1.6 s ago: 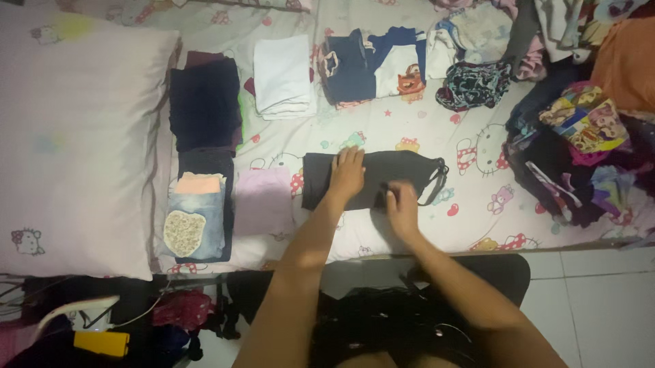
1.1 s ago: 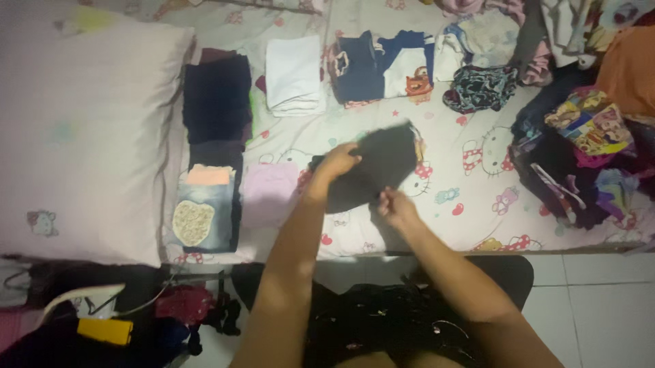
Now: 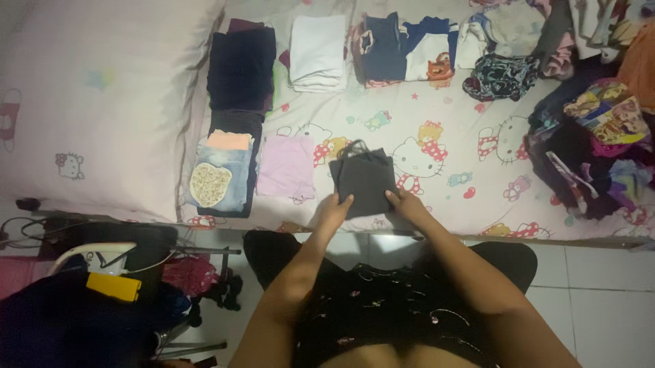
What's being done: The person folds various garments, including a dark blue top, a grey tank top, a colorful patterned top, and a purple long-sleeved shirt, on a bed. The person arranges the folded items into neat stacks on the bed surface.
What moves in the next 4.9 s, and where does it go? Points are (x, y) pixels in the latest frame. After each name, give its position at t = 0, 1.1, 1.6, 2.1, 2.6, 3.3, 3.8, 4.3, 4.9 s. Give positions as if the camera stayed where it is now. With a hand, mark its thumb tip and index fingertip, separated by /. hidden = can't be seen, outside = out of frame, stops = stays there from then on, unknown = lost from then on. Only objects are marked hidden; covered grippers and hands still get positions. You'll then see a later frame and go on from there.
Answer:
dark grey tank top: (363, 184) (218, 150) (87, 157) (88, 132) stops
colorful cartoon top with pink trim: (608, 116) (608, 116) (608, 116) (608, 116) (608, 116) (637, 101) (561, 121) (415, 130) (385, 187)
left hand: (353, 196)/(345, 199) (226, 169)/(202, 171) (106, 189)/(78, 199) (261, 147)/(241, 129) (411, 165)/(408, 151) (395, 173)/(393, 160) (383, 167)/(381, 155) (372, 140)/(388, 138) (358, 181)/(363, 172)
right hand: (388, 193)/(393, 194) (252, 142)/(237, 117) (143, 134)/(148, 130) (319, 131)/(315, 124) (526, 140)/(537, 129) (614, 126)/(618, 120) (561, 109)/(579, 101) (445, 108)/(445, 103) (408, 209)/(408, 197)

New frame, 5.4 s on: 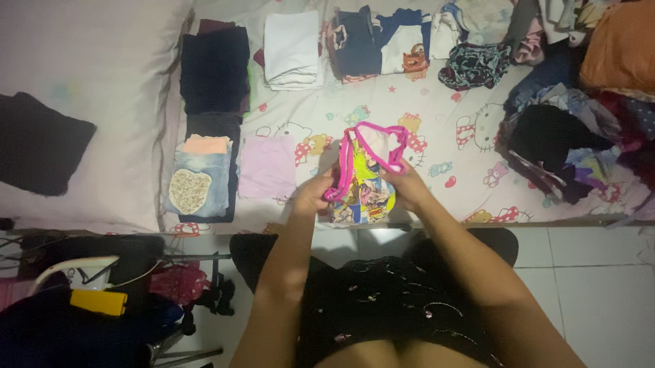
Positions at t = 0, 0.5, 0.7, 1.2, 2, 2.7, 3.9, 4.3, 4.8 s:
colorful cartoon top with pink trim: (365, 174) (366, 184) (364, 185) (367, 177) (370, 177) (371, 181) (369, 172) (400, 70) (417, 14)
left hand: (345, 177)/(351, 162) (354, 189)/(348, 177) (353, 186)/(356, 170) (345, 158)/(338, 156) (351, 157)/(356, 148) (346, 157)/(344, 153) (352, 173)/(351, 163) (375, 86)/(368, 70) (402, 73)/(406, 58)
right hand: (384, 174)/(384, 163) (373, 185)/(374, 168) (374, 181)/(372, 170) (356, 198)/(356, 183) (350, 219)/(350, 191) (346, 217)/(349, 190) (381, 171)/(380, 166) (415, 91)/(416, 77) (423, 77)/(433, 63)

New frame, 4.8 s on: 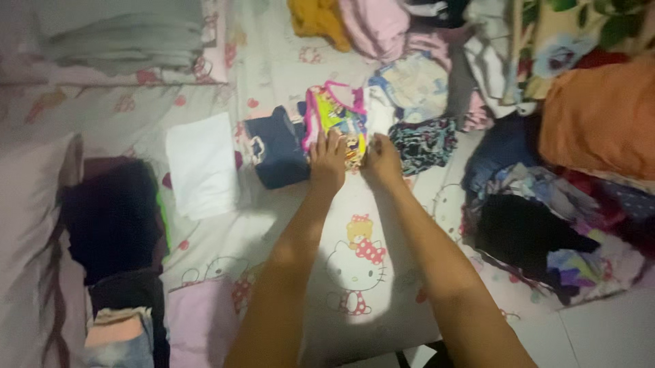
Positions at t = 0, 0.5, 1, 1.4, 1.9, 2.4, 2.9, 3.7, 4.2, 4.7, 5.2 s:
colorful cartoon top with pink trim: (337, 123) (322, 168) stops
black letter-print shorts: (424, 145) (363, 206) (315, 284) (308, 270) (285, 309) outside (346, 334) outside outside (245, 361) outside
left hand: (342, 155)/(342, 139) (340, 259)/(330, 235) (274, 272)/(259, 255) (302, 284)/(301, 268) (317, 284)/(317, 272) (261, 303)/(261, 288) (220, 280)/(235, 246) (233, 315)/(264, 275) (232, 328)/(249, 289) (178, 365)/(226, 322) outside/(207, 329)
right hand: (368, 149)/(376, 131) (366, 210)/(372, 197) (360, 246)/(367, 220) (351, 261)/(360, 238) (325, 298)/(327, 284) (315, 267)/(316, 263) (362, 223)/(351, 208) (346, 265)/(350, 238) (331, 273)/(319, 250) (313, 254)/(301, 253) (309, 271)/(303, 265)

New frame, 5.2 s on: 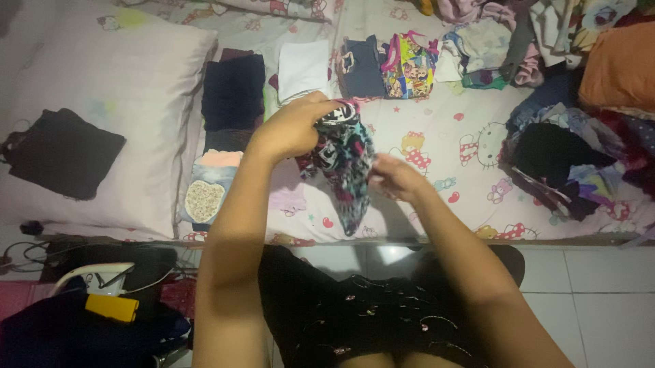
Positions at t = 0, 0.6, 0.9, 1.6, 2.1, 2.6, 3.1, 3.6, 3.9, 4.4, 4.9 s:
black letter-print shorts: (343, 158) (400, 178) (377, 188) (388, 189) (388, 186) (387, 187) (391, 177) (381, 178) (358, 180) (337, 183) (338, 185)
left hand: (310, 132)/(342, 109) (338, 181)/(349, 150) (315, 180)/(310, 170) (323, 209)/(321, 203) (320, 193)/(324, 187) (339, 236)/(351, 222) (340, 184)/(338, 175) (341, 187)/(344, 182) (318, 178)/(326, 171) (307, 186)/(312, 173) (325, 180)/(330, 181)
right hand: (374, 163)/(368, 164) (441, 109)/(449, 96) (426, 165)/(424, 149) (413, 211)/(414, 191) (423, 210)/(422, 193) (447, 197)/(453, 180) (447, 175)/(460, 176) (421, 177)/(426, 166) (354, 174)/(358, 155) (387, 187)/(384, 182) (355, 181)/(355, 175)

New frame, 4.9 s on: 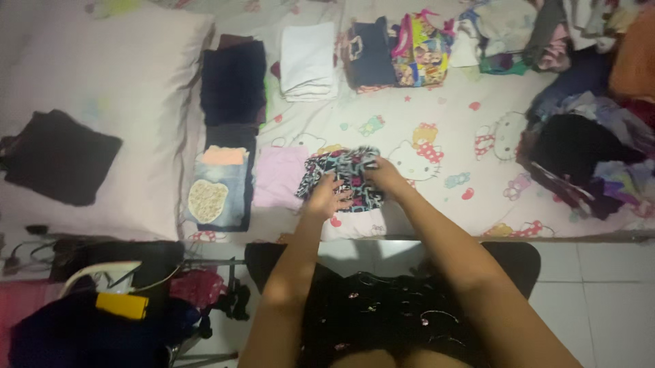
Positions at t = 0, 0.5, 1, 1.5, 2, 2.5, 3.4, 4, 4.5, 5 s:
black letter-print shorts: (343, 179) (372, 157) (365, 164) (368, 167) (417, 155) (489, 103) stops
black shirt with purple patterned sleeves: (581, 150) (581, 150) (581, 150) (581, 150) (581, 150) (581, 150) (575, 160) (409, 174) (400, 179) (400, 181)
left hand: (330, 172)/(336, 172) (329, 157)/(348, 159) (355, 189)/(339, 184) (352, 180)/(336, 172) (391, 164)/(393, 132) (446, 142)/(438, 125) (457, 184)/(457, 165) (330, 172)/(324, 166) (337, 190)/(334, 165) (354, 191)/(344, 169)
right hand: (362, 173)/(362, 167) (379, 202)/(366, 190) (385, 188)/(397, 183) (383, 177)/(383, 176) (431, 163)/(435, 136) (504, 142)/(516, 128) (497, 167)/(514, 153) (420, 185)/(427, 172) (427, 210)/(431, 209) (457, 194)/(454, 178)

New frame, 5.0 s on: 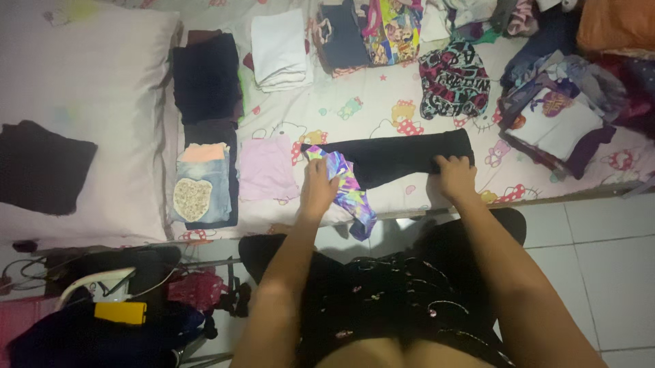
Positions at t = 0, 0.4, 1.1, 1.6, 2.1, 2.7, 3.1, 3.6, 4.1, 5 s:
black shirt with purple patterned sleeves: (381, 166) (382, 164) (381, 162) (373, 169) (388, 167) (359, 139) (370, 154) (366, 154) (372, 133) (387, 87)
left hand: (337, 181)/(326, 160) (332, 158)/(331, 156) (350, 152)/(350, 158) (320, 183)/(311, 192) (316, 184)/(321, 176) (338, 121)/(339, 96) (352, 128)/(355, 113) (363, 138)/(352, 131) (348, 154)/(342, 141) (270, 118)/(251, 102)
right hand: (440, 174)/(436, 159) (420, 174)/(421, 157) (400, 133)/(394, 142) (378, 150)/(382, 136) (334, 146)/(337, 149) (372, 109)/(376, 107) (366, 129)/(376, 68) (367, 101)/(367, 74) (377, 86)/(373, 57) (406, 10)/outside

